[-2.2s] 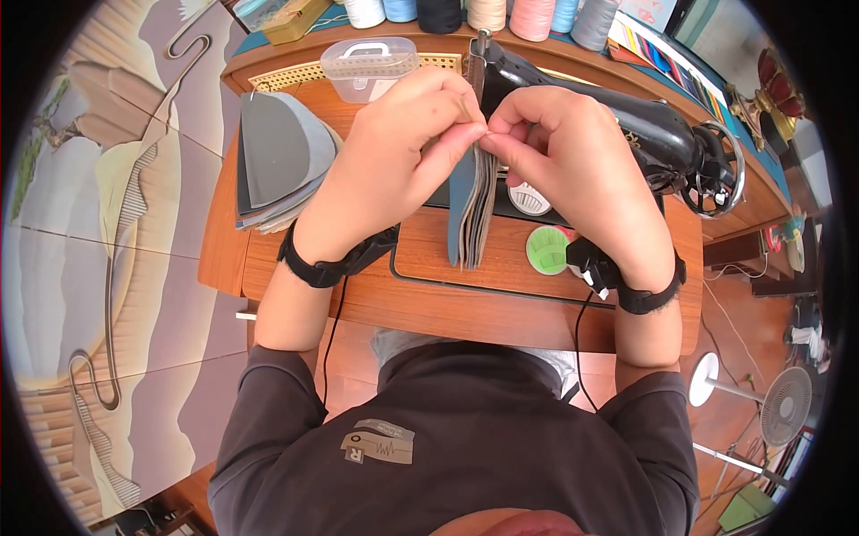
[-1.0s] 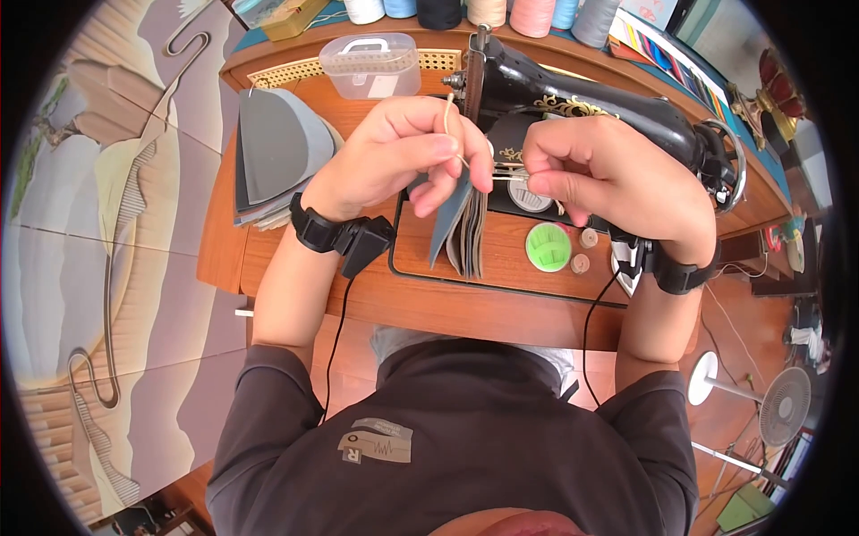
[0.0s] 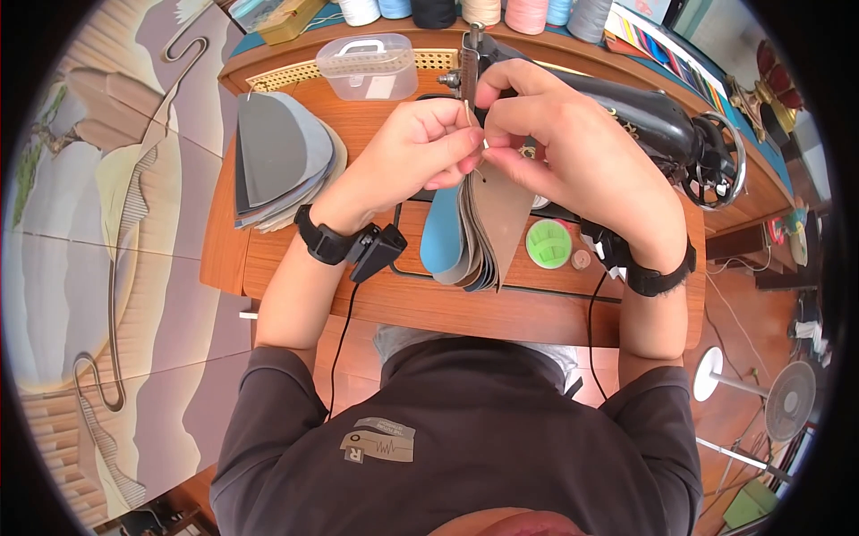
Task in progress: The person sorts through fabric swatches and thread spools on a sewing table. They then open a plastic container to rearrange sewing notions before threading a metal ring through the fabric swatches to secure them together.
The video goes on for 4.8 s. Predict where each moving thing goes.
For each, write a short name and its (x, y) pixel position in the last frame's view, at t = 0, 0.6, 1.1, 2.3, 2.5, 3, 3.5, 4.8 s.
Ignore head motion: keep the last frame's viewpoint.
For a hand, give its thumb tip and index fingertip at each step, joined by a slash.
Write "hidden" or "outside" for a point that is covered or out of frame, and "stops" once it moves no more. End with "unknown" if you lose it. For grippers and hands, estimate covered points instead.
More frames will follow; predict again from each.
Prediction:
blue-topped fabric swatch bundle tied with string: (472, 230) (474, 233) (489, 243) stops
left hand: (478, 136)/(488, 147) (495, 164)/(504, 160) (515, 170)/(514, 170) (515, 175)/(512, 170) (516, 167)/(515, 170) (514, 169)/(514, 166) (512, 171)/(508, 166) (510, 164)/(506, 160)
right hand: (499, 146)/(517, 139) (501, 155)/(511, 150) (524, 172)/(520, 168) (520, 179)/(524, 181) (522, 176)/(524, 178) (524, 173)/(529, 177) (523, 181)/(528, 182) (519, 182)/(520, 178)

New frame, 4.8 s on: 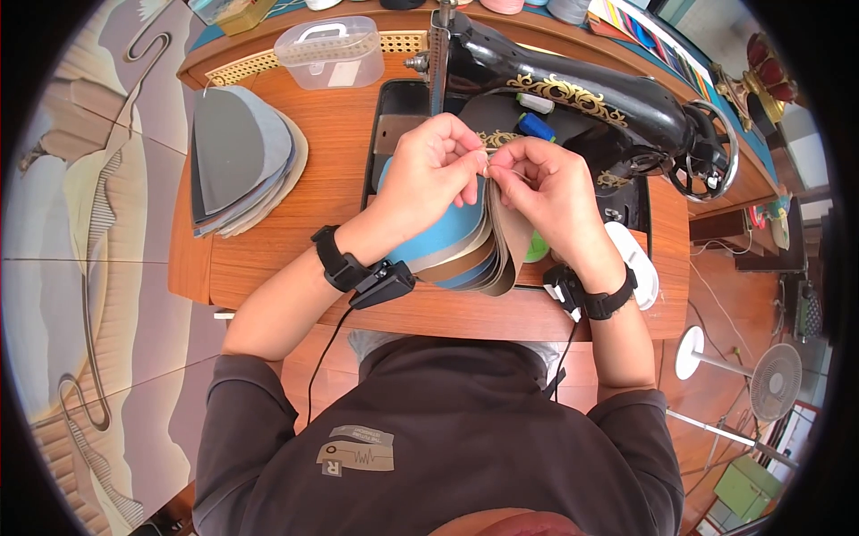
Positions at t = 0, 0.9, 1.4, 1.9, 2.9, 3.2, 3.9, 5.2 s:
left hand: (484, 155)/(480, 151) (492, 177)/(487, 137) (492, 179)/(484, 170) (497, 179)/(492, 163) (491, 170)/(492, 176) (487, 170)/(481, 167) (479, 189)/(471, 179) (475, 190)/(473, 184)
right hand: (495, 173)/(496, 169) (508, 171)/(506, 163) (513, 162)/(516, 156) (506, 164)/(513, 161) (505, 169)/(508, 162) (504, 173)/(505, 171) (500, 183)/(497, 183) (501, 199)/(503, 194)

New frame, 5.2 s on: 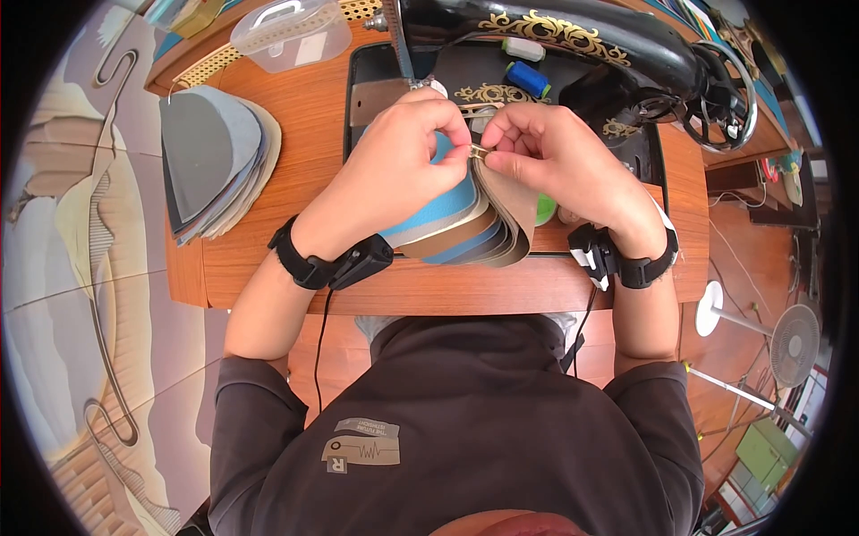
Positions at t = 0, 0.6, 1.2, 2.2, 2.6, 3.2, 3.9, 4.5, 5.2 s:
blue-topped fabric swatch bundle tied with string: (463, 210) (468, 214) (470, 217) (470, 218) (468, 220) (461, 215) (447, 192) (487, 163) (477, 173)
left hand: (461, 152)/(456, 145) (461, 172)/(456, 164) (483, 177)/(467, 176) (469, 170)/(455, 167) (473, 177)/(465, 175) (464, 161)/(451, 155) (449, 119)/(442, 132) (469, 146)/(466, 89) (489, 177)/(489, 109)
right hand: (492, 160)/(494, 154) (517, 152)/(517, 143) (506, 160)/(508, 156) (514, 180)/(518, 179) (514, 206)/(537, 208) (503, 191)/(540, 195) (513, 166)/(539, 172) (527, 146)/(512, 133) (530, 145)/(528, 98)

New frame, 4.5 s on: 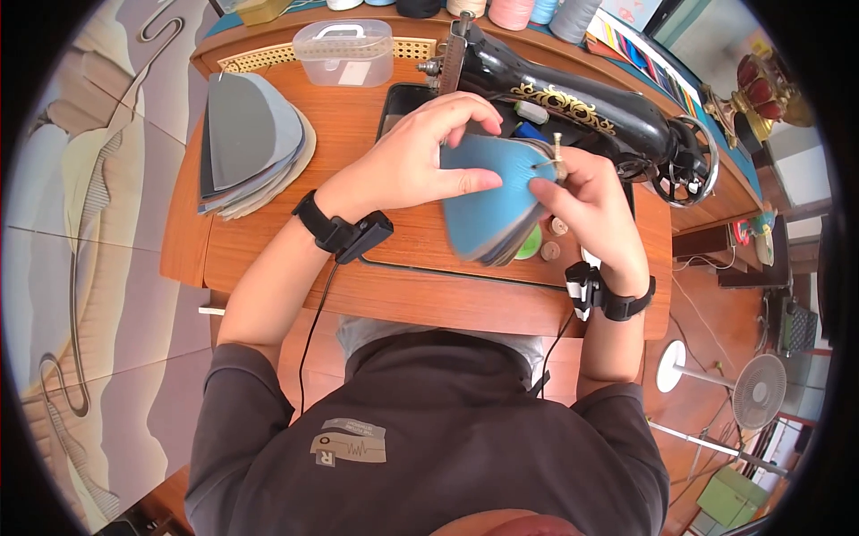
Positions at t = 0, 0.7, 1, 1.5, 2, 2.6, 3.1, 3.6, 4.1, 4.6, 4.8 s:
blue-topped fabric swatch bundle tied with string: (494, 198) (486, 204) (511, 241) (728, 108) (676, 41) (631, 43) stops
left hand: (490, 178)/(495, 136) (501, 203)/(509, 154) (500, 239)/(511, 209) (507, 251)/(514, 245) (498, 249)/(501, 241) (497, 239)/(499, 233) (433, 282)/(442, 257) (381, 274)/(398, 254) (497, 231)/(490, 235) (330, 58)/(330, 22) (335, 76)/(352, 11)
right hand: (532, 185)/(521, 174) (537, 181)/(541, 149) (556, 214)/(554, 180) (784, 134)/(782, 113) (712, 38)/(706, 33) (753, 171)/(744, 146) (560, 283)/(562, 257) (524, 258)/(532, 213) (526, 260)/(529, 219) (577, 271)/(583, 237) (605, 279)/(611, 251)

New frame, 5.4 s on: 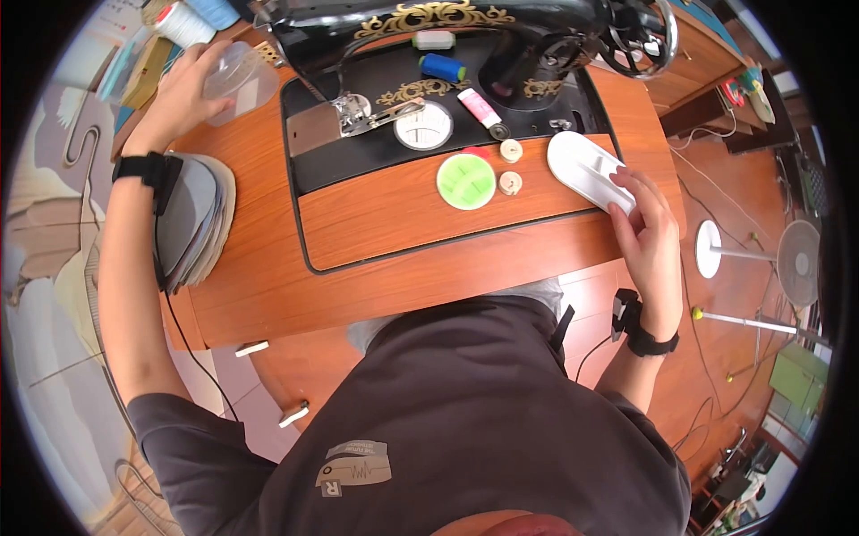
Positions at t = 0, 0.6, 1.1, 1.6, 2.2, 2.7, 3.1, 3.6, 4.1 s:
clear plastic box with white handle: (236, 83) (238, 109) (330, 202) (356, 217) (373, 207) (372, 208) (369, 208) (377, 188) (367, 190)
left hand: (221, 95)/(229, 40) (221, 126)/(226, 66) (316, 235)/(325, 157) (327, 269)/(360, 157) (350, 269)/(334, 176) (356, 265)/(333, 180) (349, 258)/(306, 163) (353, 259)/(249, 162) (348, 255)/(247, 155)
right hand: (617, 208)/(619, 180) (619, 205)/(623, 171) (605, 196)/(603, 159) (570, 204)/(565, 162) (456, 253)/(454, 178) (435, 238)/(399, 163) (416, 249)/(396, 170) (421, 154)/(444, 92) (504, 213)/(501, 181)

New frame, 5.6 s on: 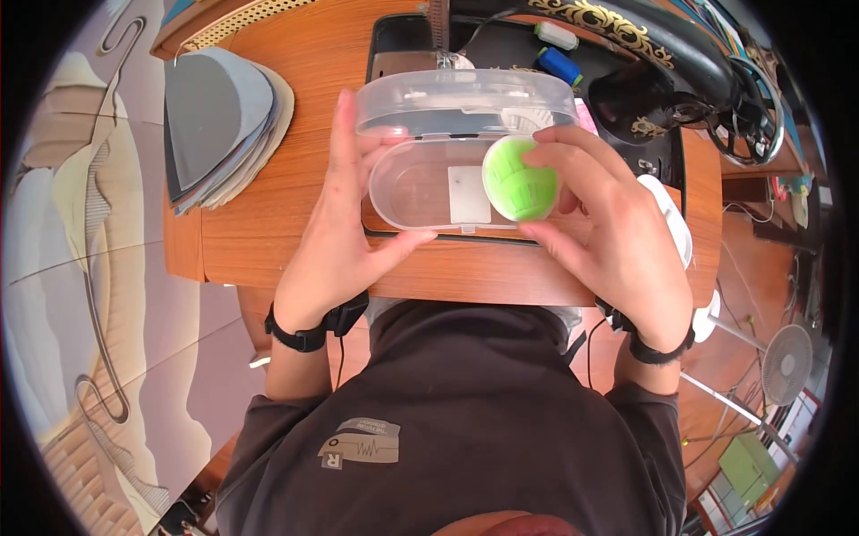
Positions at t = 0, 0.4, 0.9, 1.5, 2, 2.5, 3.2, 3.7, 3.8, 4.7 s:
clear plastic box with white handle: (462, 163) (460, 164) (451, 161) (446, 181) (419, 176) (416, 178) (435, 169) (425, 172) (416, 176) (407, 176)
round green needle case: (521, 177) (499, 189) (483, 188) (480, 183) (463, 191) (465, 196) (479, 196) (475, 195) (470, 198) hidden
round white needle case: (529, 116) (529, 116) (529, 116) (529, 116) (529, 116) (529, 116) (529, 116) (529, 116) (524, 115) (453, 215)
left hand: (430, 236)/(342, 92) (431, 236)/(341, 92) (415, 230)/(323, 95) (415, 242)/(287, 124) (388, 247)/(265, 141) (391, 247)/(272, 139) (406, 240)/(292, 122) (401, 240)/(284, 127) (392, 249)/(272, 138) (403, 257)/(287, 142)
right hand: (539, 228)/(537, 163) (524, 228)/(530, 172) (629, 200)/(635, 169) (475, 295)/(481, 240) (522, 235)/(538, 193) (565, 198)/(558, 148) (587, 225)/(583, 202) (562, 183)/(569, 146) (547, 158)/(566, 125) (496, 265)/(510, 198)

